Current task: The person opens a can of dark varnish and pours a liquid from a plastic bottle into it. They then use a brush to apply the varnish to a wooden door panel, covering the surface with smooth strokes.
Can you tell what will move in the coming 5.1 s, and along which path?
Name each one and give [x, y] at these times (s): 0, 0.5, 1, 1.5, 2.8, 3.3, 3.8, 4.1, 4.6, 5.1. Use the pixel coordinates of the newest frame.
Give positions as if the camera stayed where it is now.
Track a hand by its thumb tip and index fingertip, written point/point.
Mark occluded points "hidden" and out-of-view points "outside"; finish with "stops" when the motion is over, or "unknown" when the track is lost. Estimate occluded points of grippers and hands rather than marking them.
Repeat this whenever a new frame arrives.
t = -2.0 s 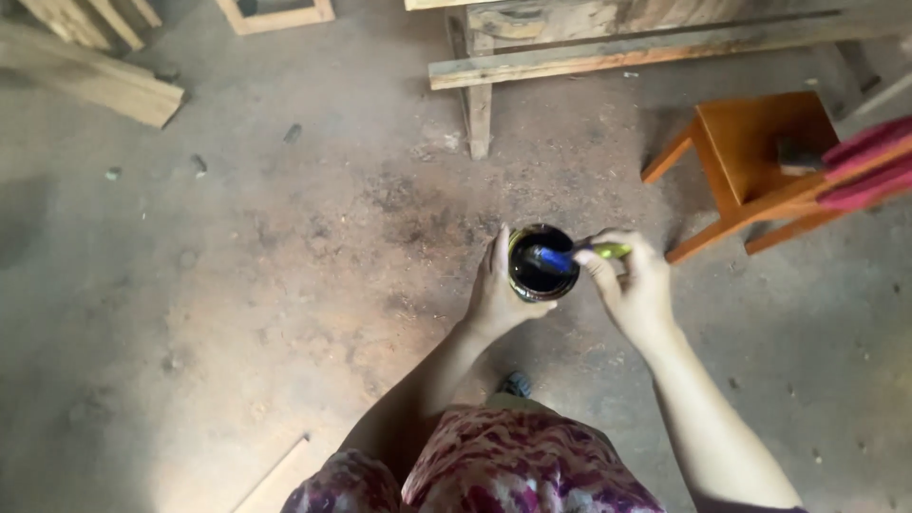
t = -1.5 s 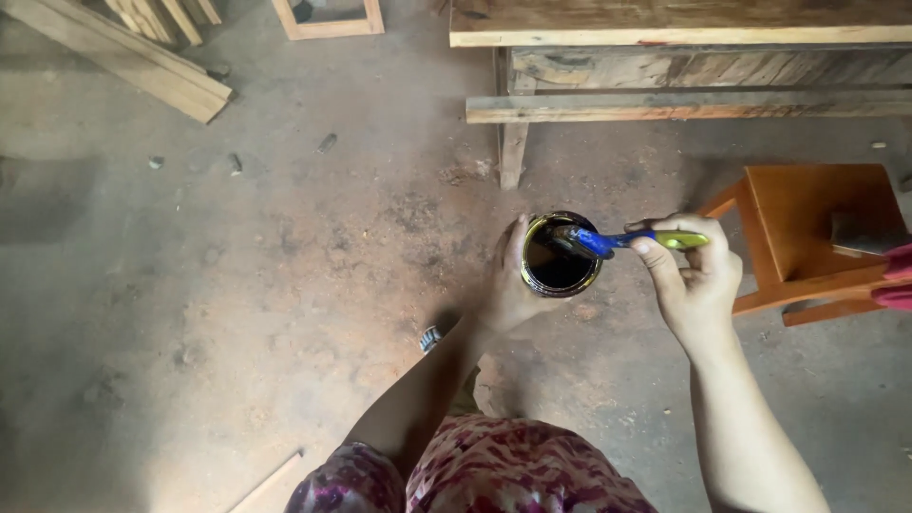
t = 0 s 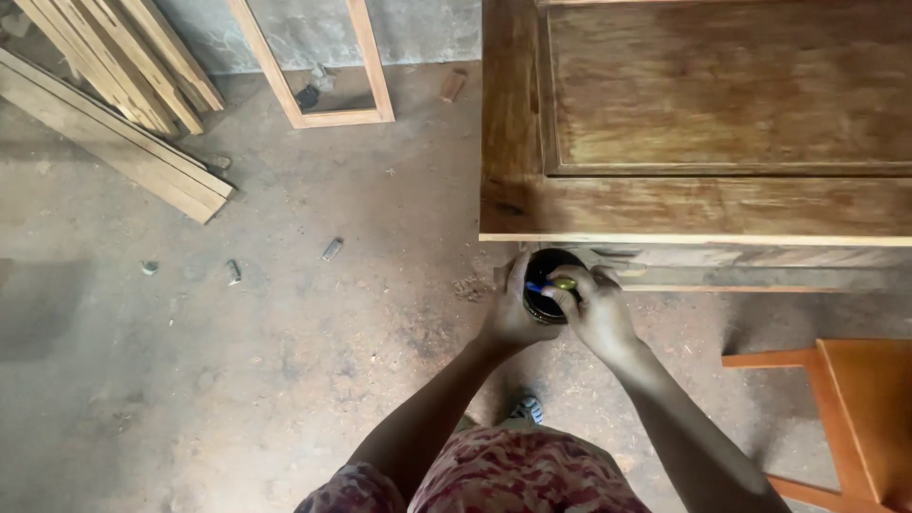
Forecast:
yellow and green varnish can: [551, 286] [583, 174] [595, 121] [596, 113] [598, 112] [598, 108] stops
paintbrush with blue and yellow handle: [543, 288] [607, 160] [628, 85] [612, 62] [628, 103] [624, 109] [622, 96] [627, 95] [638, 66] [641, 45]
left hand: [562, 326]/[526, 246] [584, 207]/[563, 125] [588, 142]/[581, 72] [589, 132]/[584, 63] [592, 128]/[596, 78] [593, 124]/[600, 74] [590, 123]/[600, 75] [594, 127]/[601, 76] [594, 121]/[604, 72] [592, 120]/[604, 72]
right hand: [550, 291]/[560, 279] [617, 154]/[641, 141] [646, 82]/[666, 80] [615, 75]/[631, 60] [664, 108]/[671, 121] [657, 112]/[648, 121] [647, 92]/[646, 99] [657, 92]/[656, 100] [656, 55]/[660, 58] [647, 31]/[657, 31]

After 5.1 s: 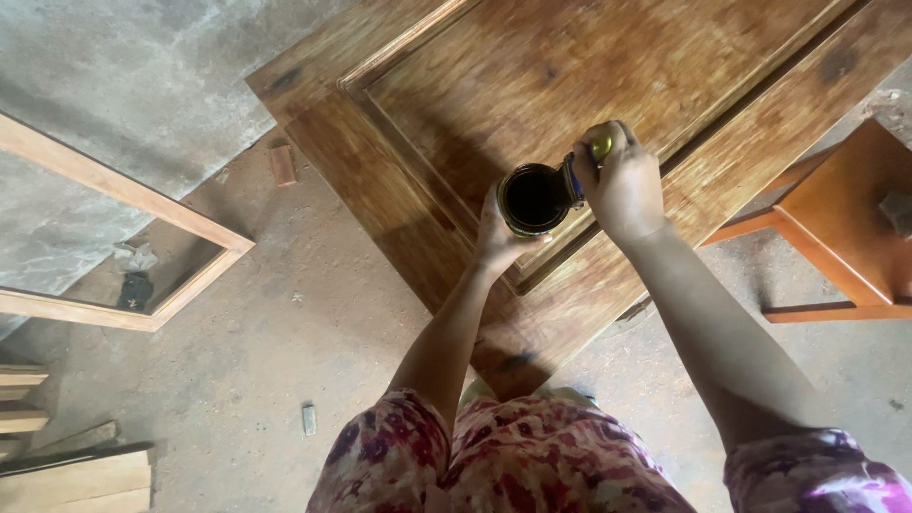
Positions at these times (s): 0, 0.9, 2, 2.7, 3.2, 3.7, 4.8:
paintbrush with blue and yellow handle: [581, 167] [668, 204] [632, 294] [582, 347] [528, 339] [463, 294] [419, 234]
left hand: [551, 239]/[523, 176] [537, 242]/[487, 206] [527, 351]/[514, 311] [471, 341]/[488, 302] [426, 224]/[434, 191] [342, 129]/[353, 100] [274, 52]/[273, 61]
right hand: [577, 146]/[591, 142] [703, 208]/[691, 212] [672, 285]/[641, 283] [617, 358]/[589, 342] [576, 354]/[556, 347] [501, 310]/[491, 309] [398, 239]/[408, 240]

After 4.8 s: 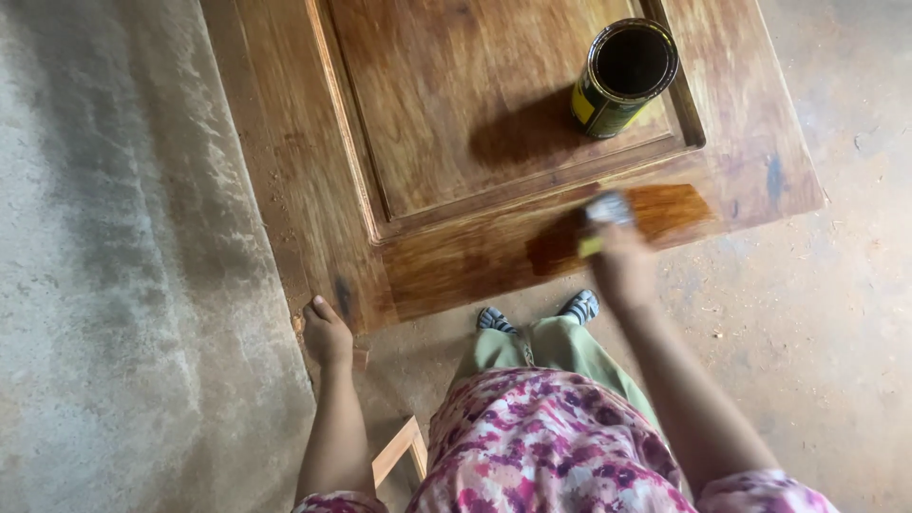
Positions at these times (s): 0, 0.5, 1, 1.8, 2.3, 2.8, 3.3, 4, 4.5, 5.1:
paintbrush with blue and yellow handle: [603, 221] [645, 196] [549, 222] [555, 243] [724, 240] [541, 283] [810, 184] [773, 170] [624, 217] [749, 159]
left hand: [318, 296]/[317, 303] [317, 298]/[320, 305] [316, 297]/[319, 306] [316, 298]/[319, 304] [315, 299]/[319, 304] [314, 297]/[315, 301] [315, 318]/[318, 327] [329, 326]/[319, 328] [346, 325]/[311, 334] [352, 326]/[316, 331]
right hand: [597, 246]/[605, 235] [659, 191]/[656, 190] [550, 241]/[543, 224] [555, 263]/[548, 250] [722, 236]/[746, 230] [533, 302]/[532, 289] [806, 179]/[829, 171] [777, 166]/[787, 155] [634, 220]/[632, 218] [771, 158]/[759, 157]

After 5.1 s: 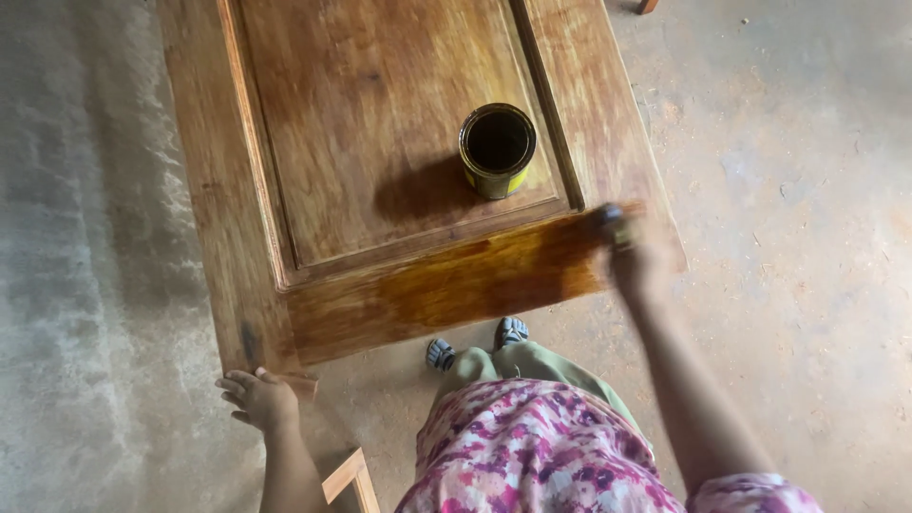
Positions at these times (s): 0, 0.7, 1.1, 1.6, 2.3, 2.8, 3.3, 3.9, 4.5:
paintbrush with blue and yellow handle: [614, 227] [703, 236] [588, 288] [653, 259] [702, 211] [646, 207] [591, 226] [303, 352] [388, 338]
left hand: [259, 369]/[224, 373] [262, 368]/[227, 373] [262, 368]/[226, 373] [262, 366]/[226, 372] [261, 367]/[227, 370] [261, 367]/[226, 369] [248, 352]/[213, 360] [233, 344]/[233, 348] [231, 342]/[235, 340]
right hand: [631, 228]/[622, 225] [708, 239]/[698, 242] [585, 293]/[588, 288] [681, 262]/[666, 267] [694, 207]/[701, 205] [652, 210]/[653, 207] [587, 232]/[593, 222] [304, 360]/[301, 348] [381, 359]/[377, 354]

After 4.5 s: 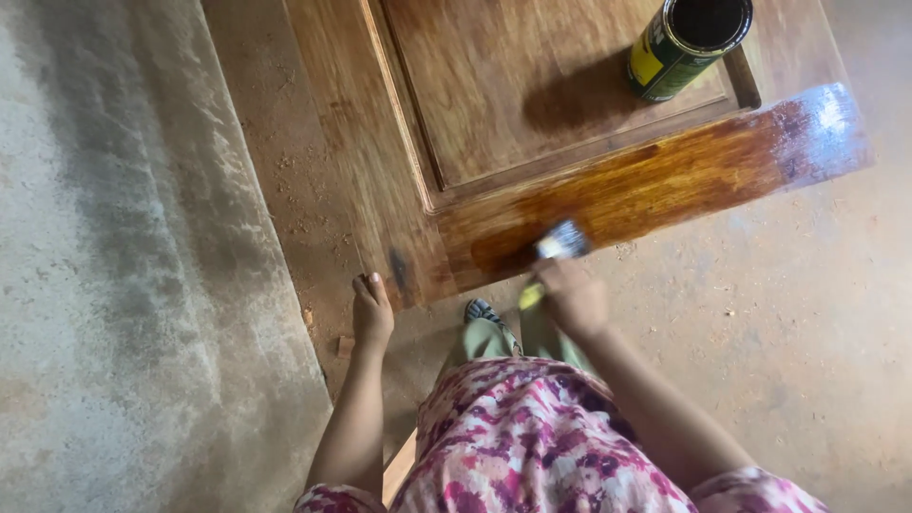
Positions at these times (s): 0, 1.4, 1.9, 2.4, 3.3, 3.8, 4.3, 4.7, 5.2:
paintbrush with blue and yellow handle: [553, 256] [631, 150] [460, 186] [631, 135] [733, 117] [677, 164] [641, 216] [643, 239] outside
left hand: [375, 274]/[367, 276] [374, 276]/[373, 275] [373, 276]/[372, 275] [371, 277]/[369, 278] [368, 280]/[368, 280] [359, 281]/[361, 283] [361, 281]/[364, 283] [361, 279]/[363, 286] [355, 292]/[349, 293]
right hand: [547, 279]/[539, 276] [633, 132]/[647, 123] [456, 180]/[459, 175] [632, 128]/[628, 137] [731, 105]/[734, 119] [694, 164]/[701, 153] [634, 240]/[629, 235] [652, 248]/[665, 239] outside

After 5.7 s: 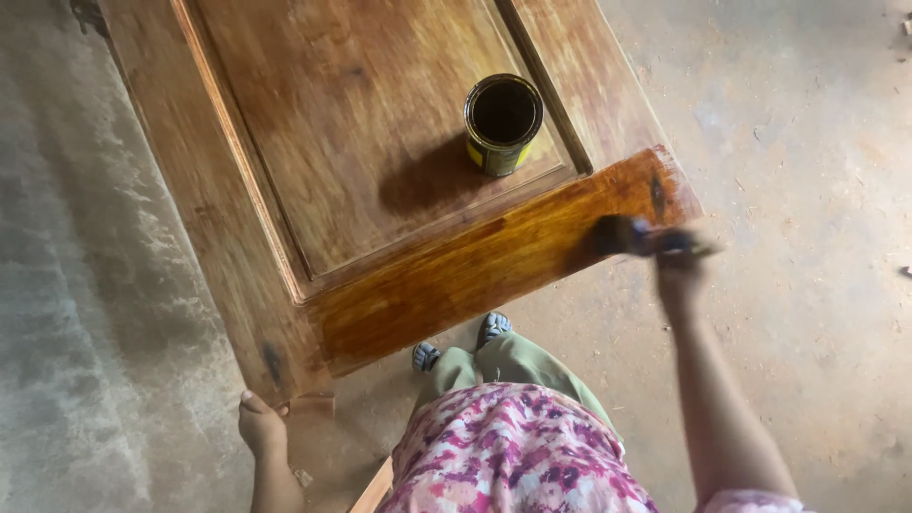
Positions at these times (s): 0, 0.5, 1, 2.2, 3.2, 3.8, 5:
paintbrush with blue and yellow handle: [651, 239] [582, 210] [562, 70] [502, 104] [440, 129] [368, 137] [318, 108]
left hand: [244, 390]/[257, 393] [256, 400]/[255, 396] [262, 402]/[264, 408] [249, 372]/[244, 376] [245, 365]/[224, 335] [187, 376]/[192, 343] [147, 234]/[158, 209]
right hand: [654, 240]/[660, 234] [585, 199]/[589, 199] [553, 68]/[564, 57] [496, 108]/[504, 88] [441, 128]/[446, 113] [366, 133]/[374, 120] [320, 97]/[331, 96]

